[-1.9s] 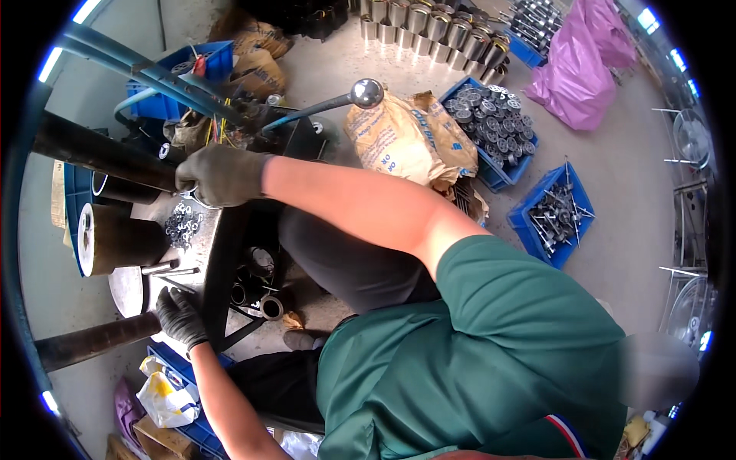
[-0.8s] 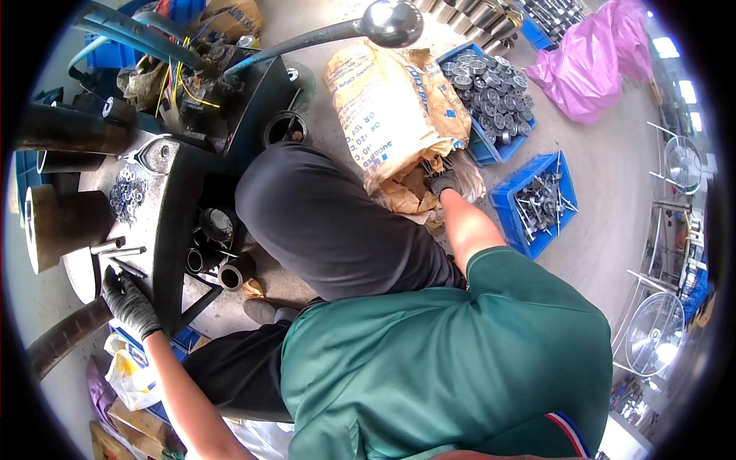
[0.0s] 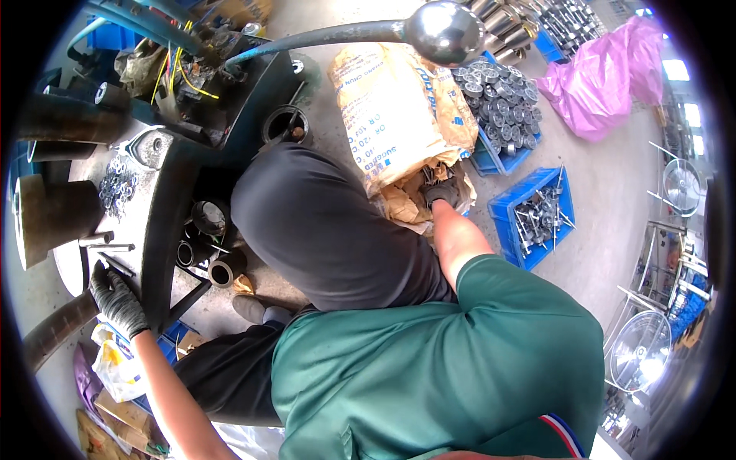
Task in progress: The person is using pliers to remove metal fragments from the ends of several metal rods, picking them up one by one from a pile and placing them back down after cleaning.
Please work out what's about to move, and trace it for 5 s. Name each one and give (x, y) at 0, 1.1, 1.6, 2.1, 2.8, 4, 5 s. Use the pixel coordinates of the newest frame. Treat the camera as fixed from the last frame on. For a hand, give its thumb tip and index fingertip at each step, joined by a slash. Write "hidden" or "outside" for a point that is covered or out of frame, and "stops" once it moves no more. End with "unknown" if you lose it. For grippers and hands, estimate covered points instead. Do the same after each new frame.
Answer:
bunch of steel rods: hidden (418, 194) (430, 184) (442, 198) (475, 223) (80, 358) (95, 308)
left hand: (108, 274)/(99, 263) (111, 277)/(101, 264) (112, 275)/(103, 262) (113, 263)/(105, 253) (113, 258)/(102, 250) (66, 316)/(58, 301) (103, 250)/(89, 246)
right hand: (423, 183)/(443, 174) (425, 189)/(438, 186) (440, 184)/(450, 169) (434, 169)/(430, 165) (496, 246)/(469, 231) (99, 290)/(86, 281) (80, 247)/(78, 233)

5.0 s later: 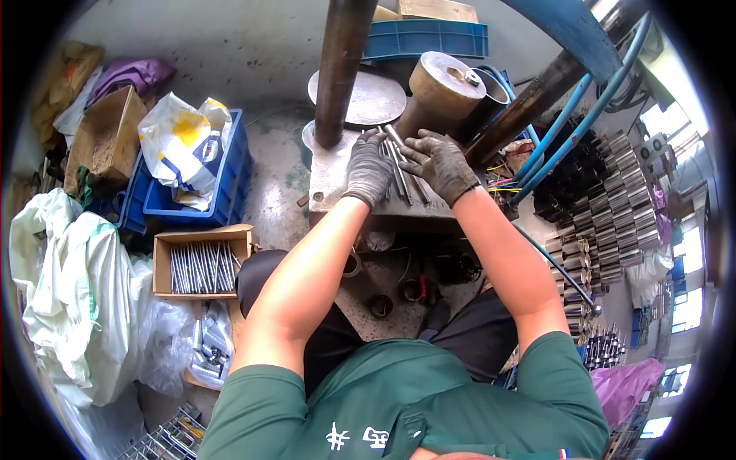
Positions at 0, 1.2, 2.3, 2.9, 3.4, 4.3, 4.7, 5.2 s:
metal pliers: hidden (468, 191) (501, 195) (497, 197) (491, 197) (469, 190) (476, 191) (468, 189)
bunch of steel rods: (398, 167) (412, 162) stops
steel rod: hidden (335, 149) (442, 186) (442, 186) (430, 163) (426, 163) stops
left hand: (385, 152)/(383, 134) (336, 160)/(329, 141) (435, 187)/(433, 185) (435, 187)/(431, 183) (433, 171)/(433, 164) (427, 173)/(427, 169) (432, 168)/(430, 164) (439, 165)/(437, 165)
right hand: (422, 143)/(416, 134) (464, 175)/(470, 171) (511, 186)/(498, 183) (507, 188)/(495, 185) (502, 189)/(487, 187) (472, 190)/(459, 186) (471, 196)/(458, 191) (477, 217)/(479, 184)

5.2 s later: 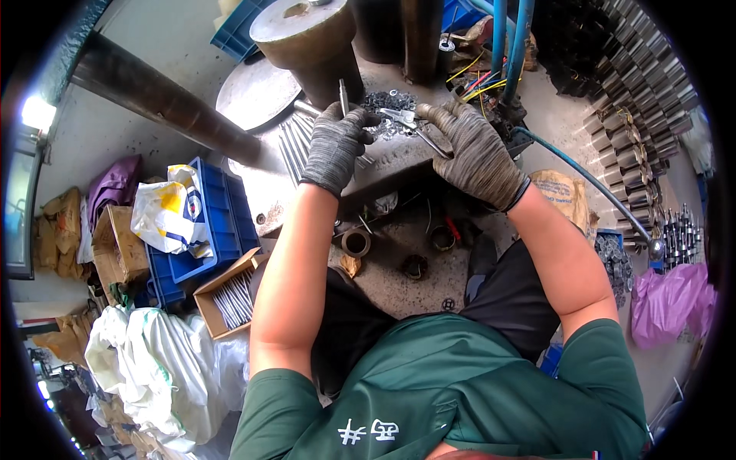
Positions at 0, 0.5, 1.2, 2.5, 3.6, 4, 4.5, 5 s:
metal pliers: (411, 123) (403, 127) (438, 127) (411, 169) (398, 176) (404, 180) (443, 113) (416, 118)
steel rod: (346, 113) (349, 137) (365, 123) (389, 146) (308, 125) (299, 118) (358, 119) (343, 117)
left hand: (365, 112)/(367, 112) (362, 117)/(360, 117) (362, 133)/(366, 120) (363, 163)/(384, 140) (305, 135)/(317, 109) (315, 144)/(318, 114) (378, 148)/(375, 140) (366, 138)/(374, 140)
right hand: (443, 151)/(422, 110) (442, 150)/(415, 113) (442, 143)/(432, 109) (434, 194)/(411, 162) (412, 180)/(398, 153) (413, 176)/(405, 165) (416, 146)/(417, 134) (418, 156)/(410, 120)

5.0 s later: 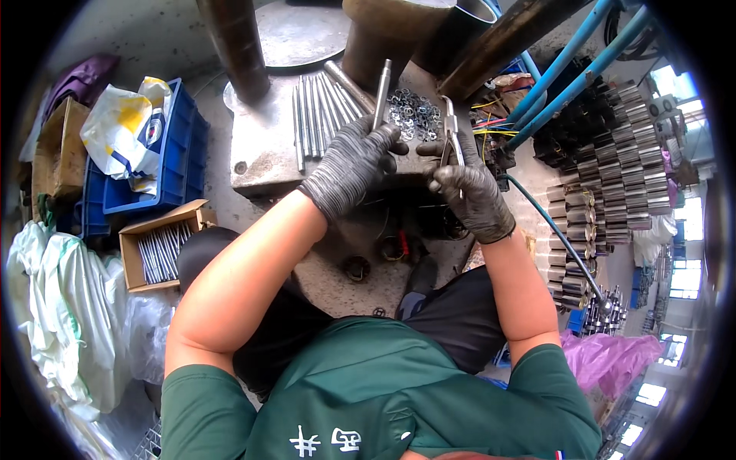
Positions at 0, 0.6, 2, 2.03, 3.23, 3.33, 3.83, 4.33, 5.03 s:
metal pliers: (451, 132) (424, 153) (443, 174) (443, 175) (450, 151) (453, 148) (427, 168) (394, 175) (457, 129)
steel rod: (381, 99) (363, 97) (418, 153) (418, 154) (288, 98) (282, 88) (266, 95) (268, 96) (263, 108)
steel rod: (298, 130) (298, 130) (298, 130) (298, 130) (298, 130) (298, 130) (298, 130) (292, 134) (282, 95)
left hand: (396, 128)/(398, 133) (387, 125)/(383, 127) (396, 155)/(405, 152) (397, 156)/(405, 154) (286, 103)/(301, 104) (278, 105)/(288, 103) (259, 118)/(264, 106) (289, 134)/(283, 109) (276, 102)/(281, 80)
right hand: (442, 167)/(440, 132) (449, 174)/(435, 140) (454, 199)/(440, 164) (453, 199)/(439, 164) (450, 174)/(435, 157) (448, 172)/(437, 161) (439, 178)/(437, 166) (413, 185)/(404, 157) (434, 142)/(442, 137)

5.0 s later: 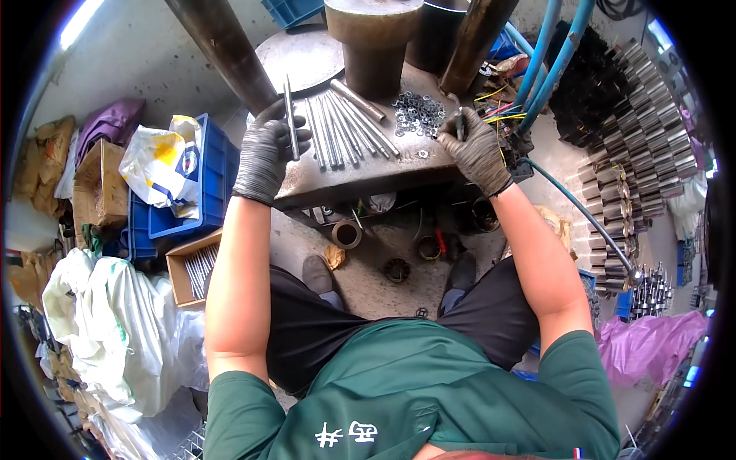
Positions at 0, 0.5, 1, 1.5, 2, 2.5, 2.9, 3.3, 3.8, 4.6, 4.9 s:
metal pliers: (459, 121) (448, 126) (446, 142) (420, 147) (417, 148) (422, 151) (469, 138) (466, 151) (431, 179) (426, 180) (446, 176)
steel rod: (291, 118) (394, 115) (401, 120) (348, 117) (350, 118) (363, 113) (399, 123) (410, 144) (418, 155) (412, 147) (403, 145)
left hand: (290, 124)/(292, 104) (408, 148)/(409, 134) (414, 149)/(414, 142) (375, 134)/(383, 137) (375, 134)/(377, 139) (377, 136)/(383, 141) (380, 149)/(381, 143) (385, 159)/(388, 149) (385, 164)/(400, 151) (383, 158)/(403, 144) (376, 150)/(403, 140)
right hand: (440, 137)/(446, 130) (433, 147)/(428, 138) (431, 151)/(424, 150) (448, 172)/(427, 131) (447, 171)/(423, 134) (453, 164)/(429, 134) (468, 151)/(462, 119) (478, 181)/(459, 144) (450, 203)/(427, 163) (445, 205)/(421, 169) (462, 209)/(426, 181)

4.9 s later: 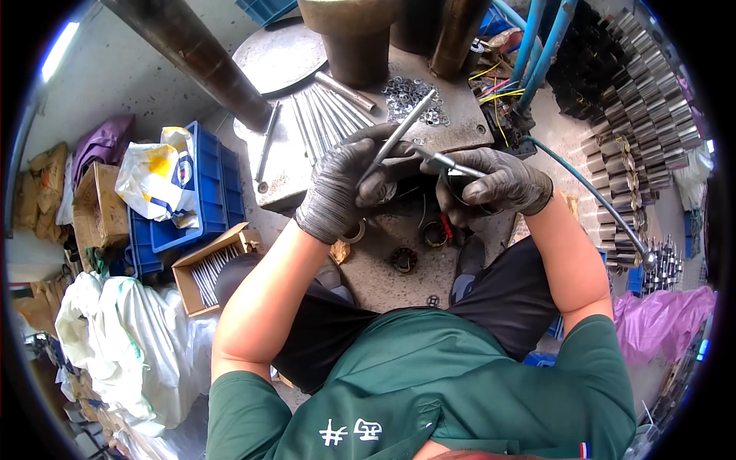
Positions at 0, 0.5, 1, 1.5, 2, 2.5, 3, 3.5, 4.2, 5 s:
metal pliers: (446, 164) (443, 159) (419, 164) (474, 124) (463, 133) (461, 134) (451, 144) (453, 139) (435, 138) (420, 148)
steel rod: (397, 136) (372, 110) (358, 109) (367, 106) (424, 124) (446, 155) (448, 170) (380, 108) (345, 109) (349, 108)
left hand: (368, 143)/(398, 129) (364, 145)/(375, 114) (345, 129)/(383, 117) (376, 152)/(390, 133) (424, 166)/(424, 154) (425, 180)/(425, 159) (422, 191)/(422, 174) (398, 152)/(395, 145) (369, 134)/(377, 138) (373, 134)/(374, 132)
right hand: (465, 198)/(425, 170) (448, 167)/(443, 151) (431, 164)/(427, 151) (444, 145)/(449, 136) (435, 169)/(441, 158) (438, 171)/(433, 163) (431, 181)/(428, 170) (446, 147)/(446, 134) (461, 159)/(446, 115) (450, 161)/(428, 131)

